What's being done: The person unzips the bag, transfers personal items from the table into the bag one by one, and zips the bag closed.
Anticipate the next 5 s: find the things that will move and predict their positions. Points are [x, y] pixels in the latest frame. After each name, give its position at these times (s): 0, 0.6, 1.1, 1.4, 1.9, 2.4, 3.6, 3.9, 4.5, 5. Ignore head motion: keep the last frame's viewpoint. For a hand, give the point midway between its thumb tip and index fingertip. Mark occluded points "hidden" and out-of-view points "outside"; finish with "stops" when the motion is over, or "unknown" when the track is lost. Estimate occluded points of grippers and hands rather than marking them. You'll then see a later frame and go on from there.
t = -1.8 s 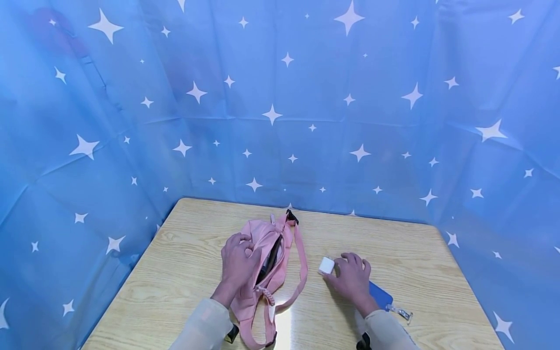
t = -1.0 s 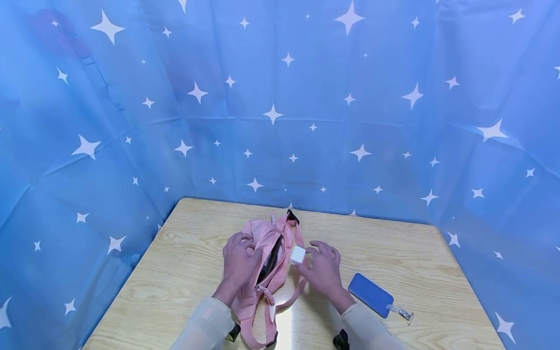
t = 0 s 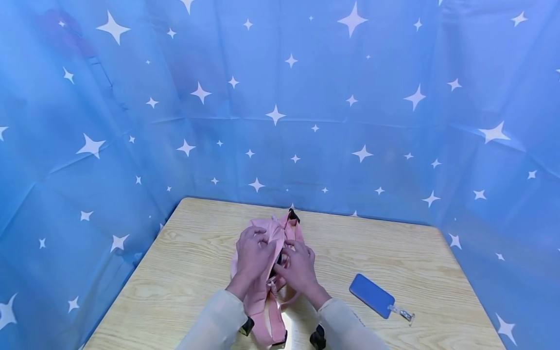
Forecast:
blue card holder with clip: [372, 296] [372, 296] [372, 296] [372, 296] [372, 296] [372, 296] [372, 282] [372, 281] [371, 276] [351, 264]
right hand: [284, 260] [290, 254] [279, 261] [282, 259] [318, 255] [378, 269] [388, 288] [388, 292] [391, 280] [370, 267]

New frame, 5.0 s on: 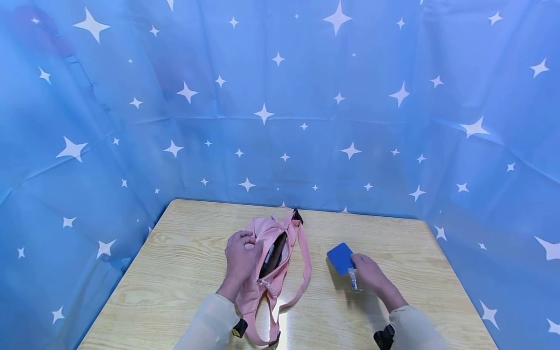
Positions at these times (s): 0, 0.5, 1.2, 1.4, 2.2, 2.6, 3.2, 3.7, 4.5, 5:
blue card holder with clip: [342, 260] [306, 251] [281, 245] [281, 241] hidden hidden hidden hidden hidden hidden
left hand: [267, 244] [268, 245] [268, 245] [269, 245] [271, 245] [271, 245] [270, 248] [270, 256] [264, 275] [263, 289]
right hand: [361, 261] [323, 255] [293, 249] [289, 250] [281, 260] [280, 261] [286, 256] [287, 274] [274, 292] [279, 286]

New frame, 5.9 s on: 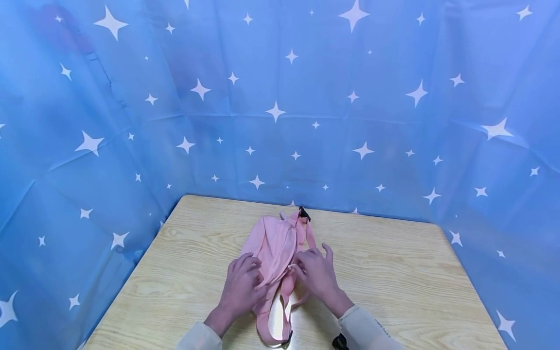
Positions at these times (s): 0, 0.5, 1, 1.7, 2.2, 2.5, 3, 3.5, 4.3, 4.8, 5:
pink waist bag: [272, 259] [273, 259] [273, 258] [276, 261] [279, 261] [280, 261] [281, 263] [284, 265] stops
left hand: [270, 287] [280, 277] [286, 266] [279, 271] [286, 258] [289, 256] [290, 259] [289, 264] [288, 267] stops
right hand: [301, 267] [293, 274] [294, 268] [302, 249] [303, 248] [303, 248] [308, 243] [317, 238] [323, 234] stops

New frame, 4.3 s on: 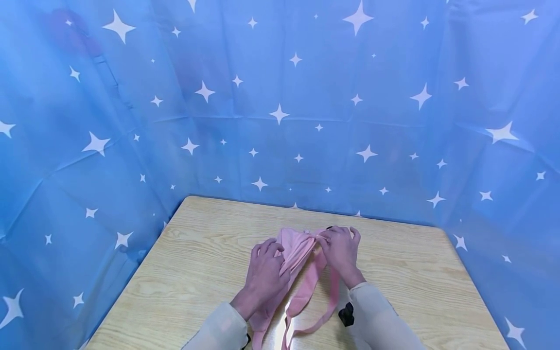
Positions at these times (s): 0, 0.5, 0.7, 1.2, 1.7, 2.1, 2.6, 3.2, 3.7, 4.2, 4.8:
pink waist bag: [287, 268] [287, 268] [287, 269] [287, 269] [284, 266] [281, 266] [281, 269] [283, 269] [290, 273] [290, 276] [299, 265]
left hand: [290, 269] [293, 271] [294, 271] [293, 273] [289, 265] [291, 260] [291, 245] [287, 259] [296, 263] [283, 276] [294, 275]
right hand: [325, 237] [325, 238] [325, 238] [324, 241] [323, 245] [336, 249] [359, 258] [363, 261] [363, 261] [370, 261] [380, 261]

